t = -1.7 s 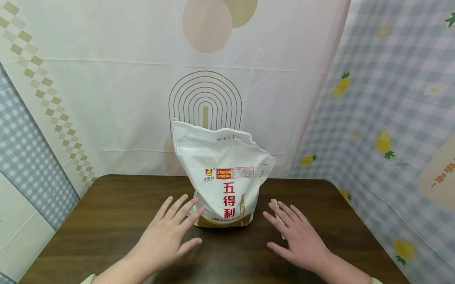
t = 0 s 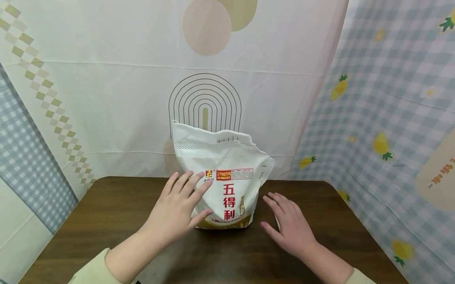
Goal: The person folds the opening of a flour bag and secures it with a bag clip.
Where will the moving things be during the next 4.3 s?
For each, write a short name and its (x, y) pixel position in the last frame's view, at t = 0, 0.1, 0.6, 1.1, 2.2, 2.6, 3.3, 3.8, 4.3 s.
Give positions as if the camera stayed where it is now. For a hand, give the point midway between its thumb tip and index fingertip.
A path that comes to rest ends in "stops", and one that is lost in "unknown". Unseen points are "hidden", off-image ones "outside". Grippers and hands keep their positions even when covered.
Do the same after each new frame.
left hand: (212, 196) (214, 194) (219, 181) (222, 171) (231, 151) (233, 144) (236, 137) (237, 137) (233, 140)
right hand: (264, 209) (264, 207) (266, 201) (266, 196) (271, 181) (270, 176) (268, 168) (267, 165) (269, 168)

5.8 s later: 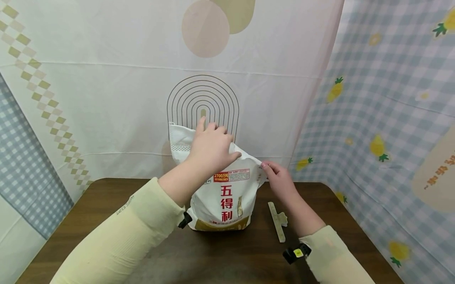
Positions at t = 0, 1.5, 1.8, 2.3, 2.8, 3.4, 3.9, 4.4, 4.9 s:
left hand: (237, 147) (236, 148) (234, 149) (232, 151) (230, 153) stops
right hand: (262, 164) (256, 167) (257, 165) (255, 167) (254, 169) (255, 169) (257, 168) (265, 169) (271, 186)

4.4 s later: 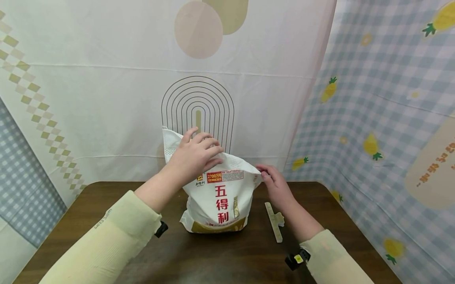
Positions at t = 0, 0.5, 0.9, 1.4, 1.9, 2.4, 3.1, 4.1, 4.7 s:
beige bag clip: (275, 222) (275, 222) (275, 222) (275, 222) (274, 222) (275, 220) (273, 222) (276, 188) (273, 158)
right hand: (260, 169) (267, 186) (276, 206) (280, 215) (280, 216) (278, 212) (277, 218) (281, 184) (279, 159)

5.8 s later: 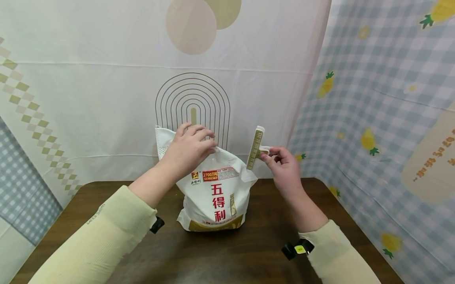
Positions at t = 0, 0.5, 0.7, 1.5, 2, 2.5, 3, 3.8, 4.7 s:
beige bag clip: (256, 149) (246, 152) (244, 156) (240, 161) stops
right hand: (264, 154) (256, 157) (253, 159) (247, 163) (246, 164) (246, 166) (244, 166) (243, 162) (242, 162)

